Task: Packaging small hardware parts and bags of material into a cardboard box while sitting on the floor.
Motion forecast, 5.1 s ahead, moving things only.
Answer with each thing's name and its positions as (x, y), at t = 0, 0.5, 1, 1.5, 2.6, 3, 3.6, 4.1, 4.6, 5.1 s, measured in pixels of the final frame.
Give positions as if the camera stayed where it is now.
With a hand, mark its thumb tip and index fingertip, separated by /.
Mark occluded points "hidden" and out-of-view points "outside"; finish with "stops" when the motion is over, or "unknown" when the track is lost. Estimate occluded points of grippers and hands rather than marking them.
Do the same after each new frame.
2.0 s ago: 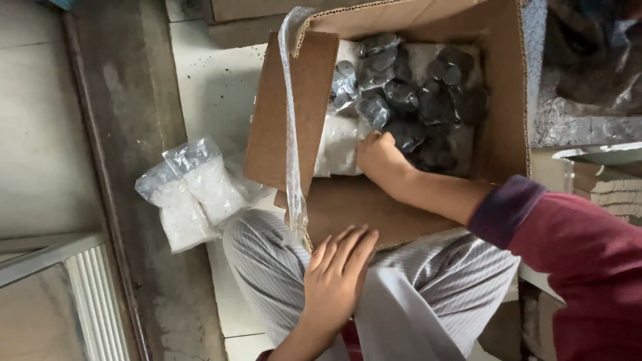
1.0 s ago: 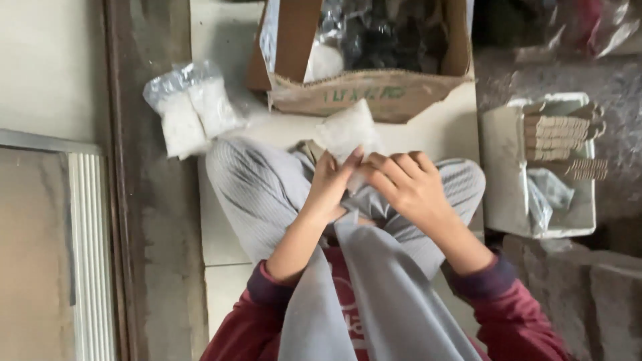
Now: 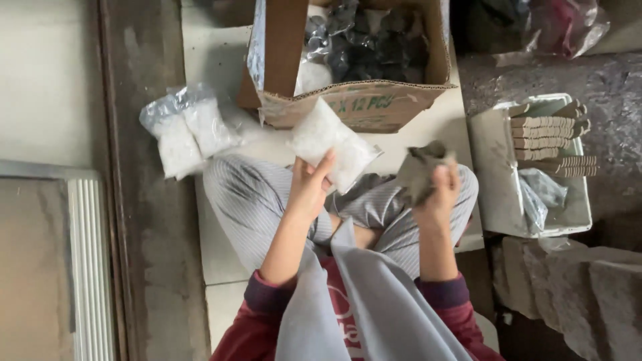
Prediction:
clear plastic bag of white granules: (333, 145) (350, 142) (331, 166) (323, 154) (362, 166) (362, 170) (351, 187) (352, 190) (349, 192) (335, 191)
olive-grey wiping rag: (423, 172) (339, 180) (349, 156) (413, 167) (367, 201) (386, 193) (393, 207) (381, 213) (359, 176) (360, 186)
left hand: (334, 150)/(319, 135) (332, 163)/(346, 151) (328, 144)/(333, 134) (280, 145)/(303, 128) (307, 159)/(342, 183) (368, 172)/(368, 178) (357, 185)/(349, 190) (339, 180)/(332, 189) (350, 184)/(346, 194) (332, 159)/(332, 173)
right hand: (438, 162)/(439, 151) (340, 186)/(337, 164) (359, 167)/(364, 131) (433, 167)/(435, 152) (369, 168)/(378, 154) (362, 183)/(373, 166) (356, 206)/(372, 182) (373, 197)/(365, 196) (366, 164)/(357, 159) (354, 186)/(347, 180)

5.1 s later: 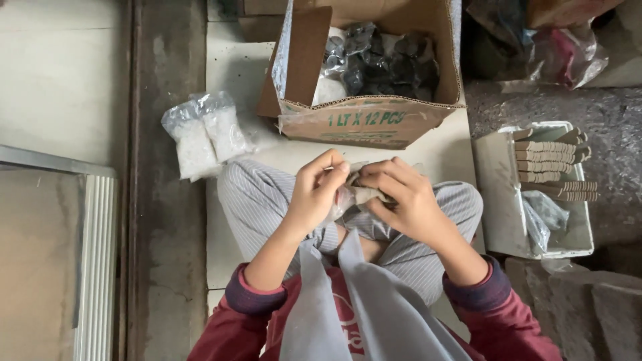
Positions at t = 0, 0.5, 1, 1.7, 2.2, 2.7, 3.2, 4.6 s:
clear plastic bag of white granules: (346, 196) (355, 181) (348, 195) (353, 210) (339, 198) (343, 209) (337, 221) (339, 230)
olive-grey wiping rag: (369, 193) (377, 190) (370, 176) (385, 200) (377, 200) (378, 189) (387, 213) (382, 219)
left hand: (345, 165)/(343, 179) (363, 166)/(372, 154) (356, 159)/(361, 158) (362, 175)/(363, 178) (356, 153)/(364, 167) (354, 160)/(359, 181) (366, 168)/(377, 196) (360, 171)/(353, 207)
right hand: (365, 191)/(359, 185) (368, 171)/(367, 172) (363, 181)/(378, 182) (374, 184)/(385, 192) (366, 214)/(380, 201) (366, 194)/(371, 182) (382, 242)/(394, 208) (382, 237)/(371, 231)

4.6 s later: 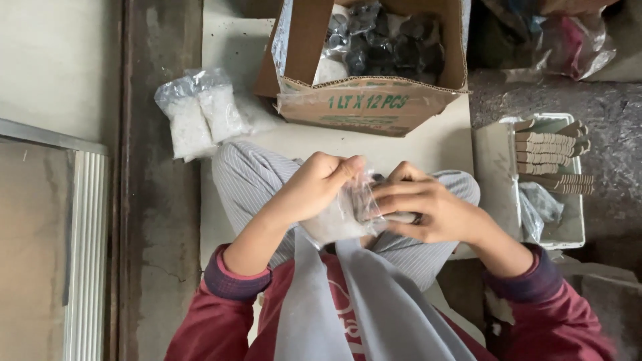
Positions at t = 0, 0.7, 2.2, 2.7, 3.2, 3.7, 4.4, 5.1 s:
clear plastic bag of white granules: (339, 214) (350, 213) (349, 170) (349, 138) (357, 142) (348, 141) (335, 143) (339, 152)
olive-grey wiping rag: (383, 204) (408, 217) hidden (354, 198) stops
left hand: (362, 154)/(353, 191) (372, 167)/(366, 189) (330, 129)/(360, 146) (305, 128)/(332, 134) (321, 132)/(343, 135) (297, 121)/(327, 118) (279, 120)/(300, 110) (300, 118)/(299, 119)
right hand: (383, 222)/(372, 216) (394, 208)/(383, 203) (359, 186)/(343, 176) (360, 179)/(349, 166) (353, 182)/(346, 170) (390, 160)/(391, 139) (379, 177)/(383, 154) (370, 193)/(377, 179)

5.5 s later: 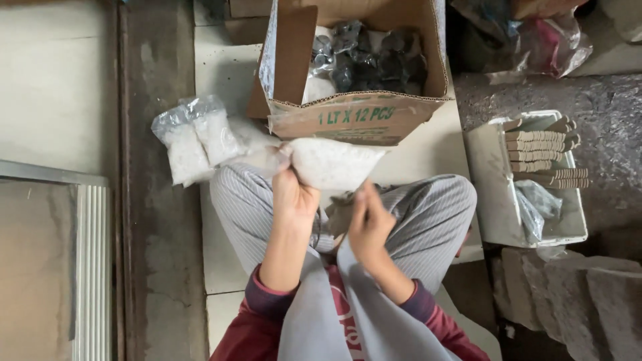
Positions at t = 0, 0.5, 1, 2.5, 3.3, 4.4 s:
clear plastic bag of white granules: (329, 162) (326, 147) (344, 175) (313, 153) (297, 147) (320, 127)
olive-grey wiping rag: (343, 211) (364, 191) (350, 210) (347, 205) (338, 179) (338, 188)
left hand: (285, 144)/(285, 142) (282, 128)/(287, 119) (278, 135)/(286, 146) (271, 143)/(312, 123) (263, 166)/(289, 122) (303, 143)/(336, 156)
right hand: (363, 193)/(364, 176) (384, 169)/(387, 166) (374, 161)/(355, 167) (353, 212)/(345, 191) (337, 203)/(332, 176) (326, 210)/(319, 187)

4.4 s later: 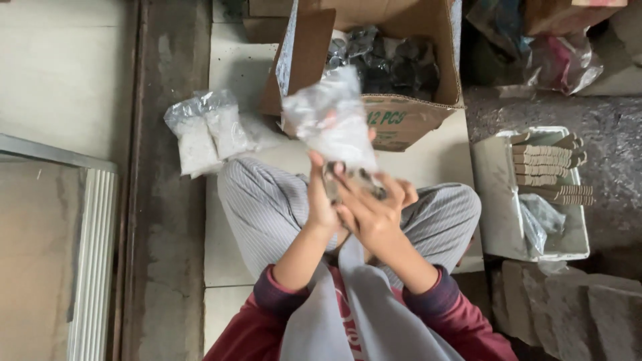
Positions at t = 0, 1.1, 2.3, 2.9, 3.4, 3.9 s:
clear plastic bag of white granules: (336, 125) (330, 145) (323, 149) (332, 150) (325, 143) (339, 162)
olive-grey wiping rag: (353, 183) (362, 230) (375, 194) (359, 143) (374, 180) (367, 198)
left hand: (319, 140)/(350, 155) (321, 165)/(341, 154) (285, 141)/(322, 119) (312, 150)/(348, 139) (302, 149)/(336, 137) (313, 148)/(333, 126)
right hand: (337, 206)/(332, 184) (340, 169)/(350, 123) (399, 163)/(389, 156) (357, 170)/(352, 140) (377, 195)/(377, 174) (380, 150)/(371, 138)

